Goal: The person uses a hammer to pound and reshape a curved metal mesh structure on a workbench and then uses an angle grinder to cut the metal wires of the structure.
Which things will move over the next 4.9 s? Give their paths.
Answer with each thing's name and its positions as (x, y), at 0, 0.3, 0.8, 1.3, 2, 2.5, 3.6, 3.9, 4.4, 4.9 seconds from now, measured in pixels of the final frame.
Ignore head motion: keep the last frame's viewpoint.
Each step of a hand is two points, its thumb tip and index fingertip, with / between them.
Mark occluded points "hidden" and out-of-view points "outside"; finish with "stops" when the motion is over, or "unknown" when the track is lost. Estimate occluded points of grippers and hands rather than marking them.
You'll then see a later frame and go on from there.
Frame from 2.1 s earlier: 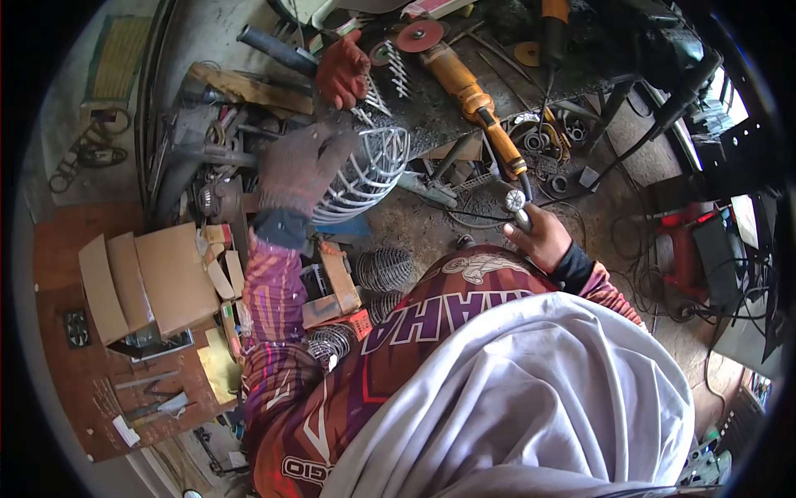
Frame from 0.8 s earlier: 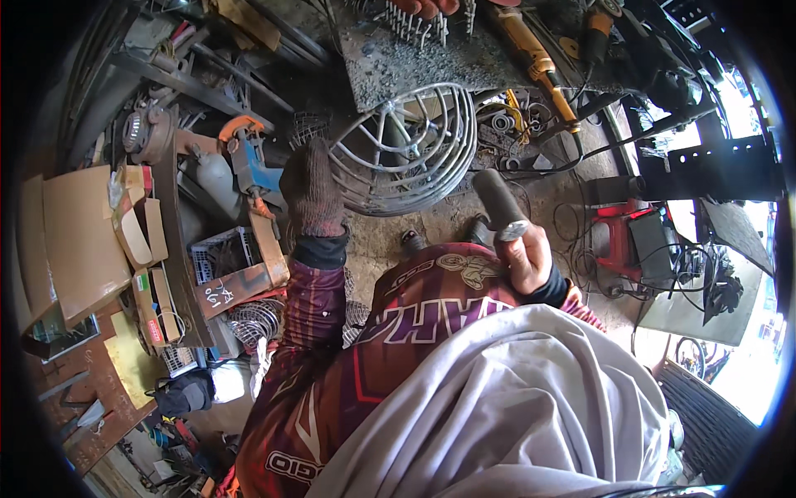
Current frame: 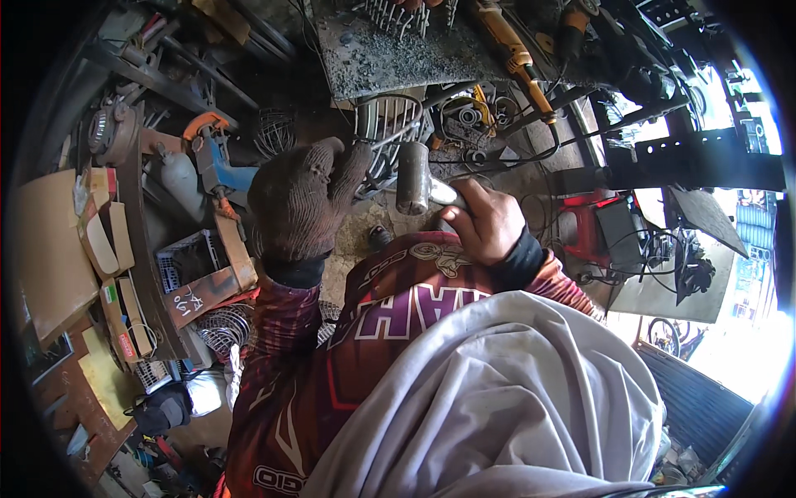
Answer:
curved metal wire cage: (388, 134) (393, 142) (387, 150) (386, 149) (397, 148) (401, 148) (414, 127) (408, 135) (405, 130) (396, 129)
steel hammer with cylindrical head: (417, 181) (470, 249) (538, 226) (502, 176) (445, 152) (451, 149) (574, 222) (490, 152) (464, 141) (534, 160)
left hand: (359, 152)/(339, 147) (368, 150)/(343, 144) (359, 133)/(338, 143) (304, 134)/(301, 131) (355, 127)/(342, 128) (355, 126)/(347, 123) (365, 95)/(345, 105) (364, 112)/(344, 112) (352, 106)/(334, 110) (299, 115)/(304, 106)
right hand: (442, 218)/(456, 194) (475, 270)/(470, 217) (478, 240)/(489, 209) (517, 213)/(475, 216) (467, 191)/(457, 201) (470, 186)/(459, 203) (522, 232)/(495, 198) (513, 192)/(473, 192) (482, 176)/(470, 197) (544, 192)/(511, 210)

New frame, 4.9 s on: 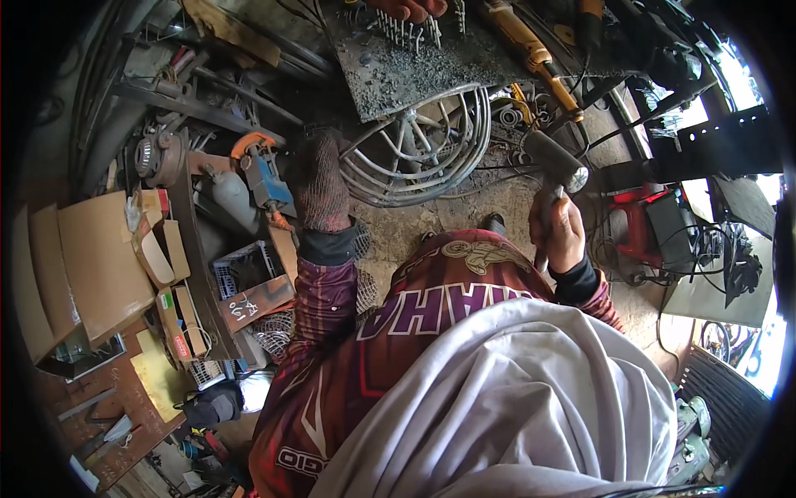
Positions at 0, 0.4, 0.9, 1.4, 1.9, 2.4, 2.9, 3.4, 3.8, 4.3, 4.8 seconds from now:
curved metal wire cage: (417, 146) (429, 148) (431, 143) (417, 147) (417, 156) (425, 157) (429, 151) (435, 142) (440, 145) (440, 141) (435, 141)
steel hammer with cylindrical head: (555, 164) (541, 172) (518, 194) (481, 161) (520, 184) (537, 184) (567, 174) (631, 163) (570, 164) (629, 204) (566, 152)
left hand: (323, 142)/(328, 132) (331, 139)/(340, 135) (367, 137)/(360, 144) (361, 142)/(351, 146) (325, 156)/(326, 148) (336, 148)/(342, 157) (342, 139)/(348, 145) (358, 130)/(354, 130) (353, 135)/(354, 133) (363, 132)/(359, 126) (347, 131)/(350, 140)
right hand: (565, 197)/(537, 217) (557, 207)/(528, 220) (507, 226)/(509, 220) (502, 207)/(493, 217) (539, 222)/(506, 215) (561, 223)/(519, 236) (582, 226)/(528, 209) (632, 225)/(563, 196) (589, 221)/(531, 186) (605, 238)/(548, 202) (579, 196)/(539, 205)

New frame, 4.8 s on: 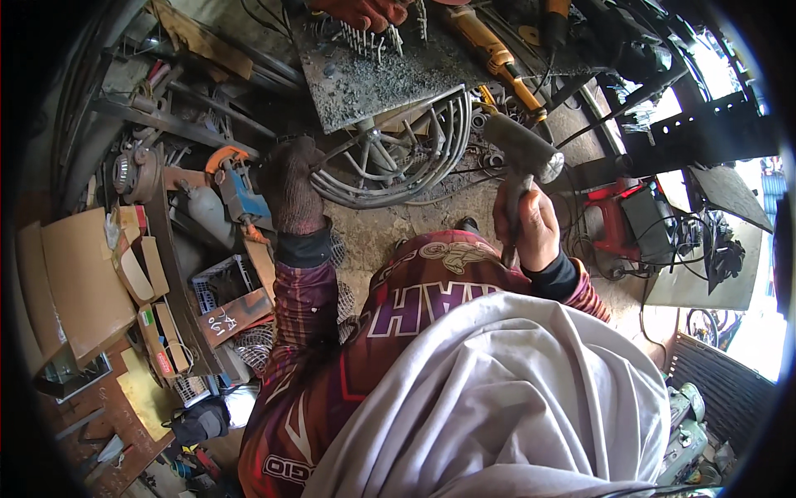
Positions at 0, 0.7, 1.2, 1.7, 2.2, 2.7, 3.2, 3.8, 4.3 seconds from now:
curved metal wire cage: (394, 149) (394, 151) (392, 147) (392, 147) (380, 158) (387, 156) (387, 153) (379, 120) (385, 77)
steel hammer with cylindrical head: (522, 152) (503, 162) (516, 151) (489, 166) (467, 189) (500, 170) (481, 164) (479, 140) (489, 138)
left hand: (308, 144)/(312, 153) (302, 146)/(304, 146) (293, 142)/(304, 146) (306, 140)/(314, 147) (297, 163)/(301, 158) (294, 157)/(301, 163) (287, 157)/(297, 164) (295, 115)/(298, 107) (324, 56)/(324, 51)
right hand: (537, 195)/(499, 207) (525, 202)/(487, 216) (533, 189)/(498, 204) (509, 205)/(479, 218) (495, 222)/(473, 233) (519, 213)/(480, 214) (504, 204)/(473, 211) (501, 175)/(478, 194) (504, 171)/(486, 189)

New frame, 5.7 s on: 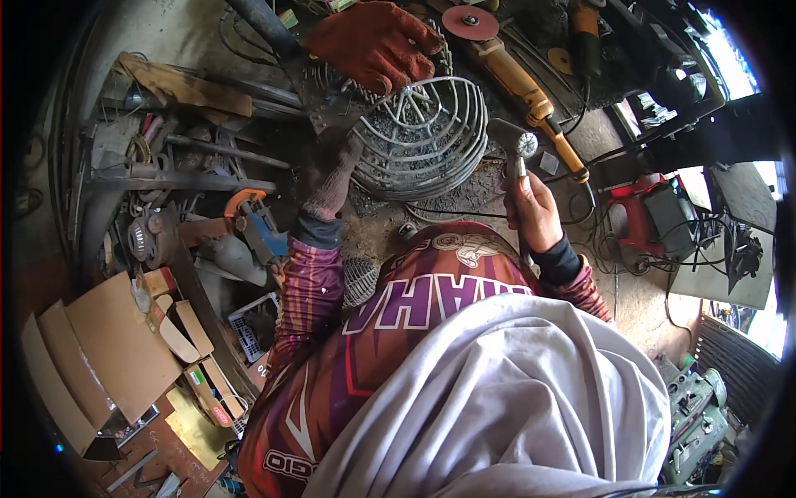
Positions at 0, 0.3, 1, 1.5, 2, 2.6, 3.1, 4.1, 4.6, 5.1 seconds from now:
curved metal wire cage: (418, 137) (416, 135) (484, 207) (463, 277) (414, 315) (439, 299) (456, 300) (463, 296) (452, 295) (427, 275)
steel hammer with cylindrical head: (514, 141) (516, 146) (559, 216) (500, 292) (455, 297) (513, 296) (509, 299) (499, 290) (603, 367) (549, 266)
left hand: (343, 137)/(345, 119) (352, 143)/(342, 131) (440, 191)/(411, 186) (448, 263)/(406, 258) (397, 300)/(370, 299) (406, 292)/(382, 289) (424, 288)/(397, 271) (424, 284)/(399, 282) (409, 292)/(382, 290) (348, 272)/(345, 260)
right hand: (521, 176)/(503, 190) (525, 181)/(507, 195) (576, 248)/(552, 238) (519, 323)/(517, 297) (480, 340)/(487, 332) (523, 340)/(507, 326) (529, 333)/(515, 320) (520, 331)/(512, 316) (548, 374)/(537, 349) (564, 301)/(537, 305)

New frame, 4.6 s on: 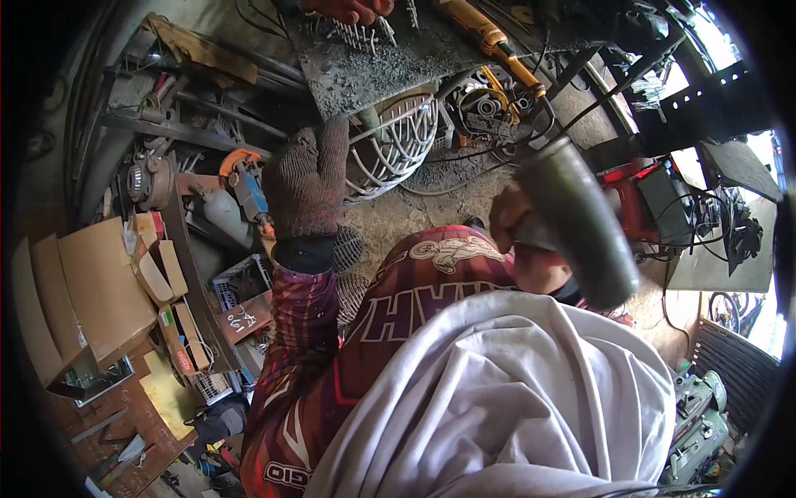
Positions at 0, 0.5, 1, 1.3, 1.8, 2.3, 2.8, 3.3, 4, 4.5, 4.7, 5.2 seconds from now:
curved metal wire cage: (391, 146) (376, 151) (386, 144) (376, 145) (374, 153) (379, 156) (386, 163) (390, 166) (399, 144) (394, 133) stops
steel hammer with cylindrical head: (575, 224) (502, 145) (500, 160) (503, 158) (503, 155) (501, 153) (502, 152) (503, 147) (623, 166) (626, 123) (508, 116) (636, 184)
left hand: (344, 126)/(325, 139) (300, 130)/(302, 132) (303, 121)/(312, 139) (286, 135)/(286, 131) (255, 153)/(272, 154) (275, 151)/(294, 151) (315, 142)/(321, 151) (315, 160)/(313, 157) (310, 154)/(313, 155) (284, 140)/(295, 149) (301, 152)/(305, 151) (306, 146)/(301, 133)
right hand: (500, 222)/(487, 207) (522, 178)/(497, 197) (520, 190)/(500, 209) (520, 188)/(500, 205) (523, 186)/(499, 201) (519, 185)/(499, 205) (521, 184)/(497, 200) (529, 189)/(494, 203) (604, 206)/(526, 193) (634, 171)/(552, 176) (558, 157)/(490, 188) (594, 222)/(527, 175)

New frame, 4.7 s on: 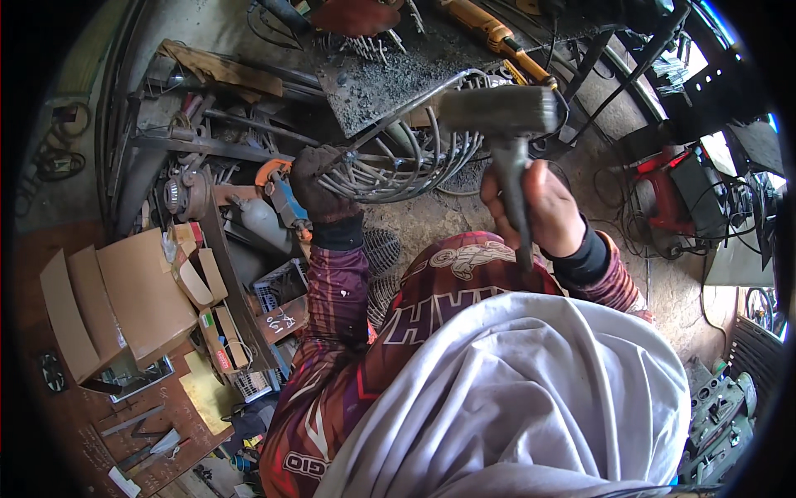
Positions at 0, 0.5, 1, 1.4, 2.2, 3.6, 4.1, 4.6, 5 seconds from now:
curved metal wire cage: (404, 144) (406, 143) (398, 139) (394, 146) (397, 152) (380, 146) (381, 141) (381, 145) (387, 146)
steel hammer with cylindrical head: (499, 118) (634, 177) (518, 142) (454, 156) (524, 152) (523, 142) (512, 145) (509, 141) (521, 136)
left hand: (319, 168)/(324, 166) (325, 162)/(320, 149) (298, 156)/(305, 171) (311, 161)/(315, 168) (317, 167)/(315, 174) (285, 166)/(283, 167) (271, 158)/(282, 163) (278, 161)/(288, 163) (295, 166)/(302, 158)
right hand: (553, 155)/(490, 192) (588, 222)/(521, 178) (548, 201)/(498, 195) (485, 199)/(479, 203) (549, 199)/(513, 205) (545, 183)/(506, 196) (537, 188)/(503, 195) (532, 185)/(503, 194) (540, 175)/(508, 191)

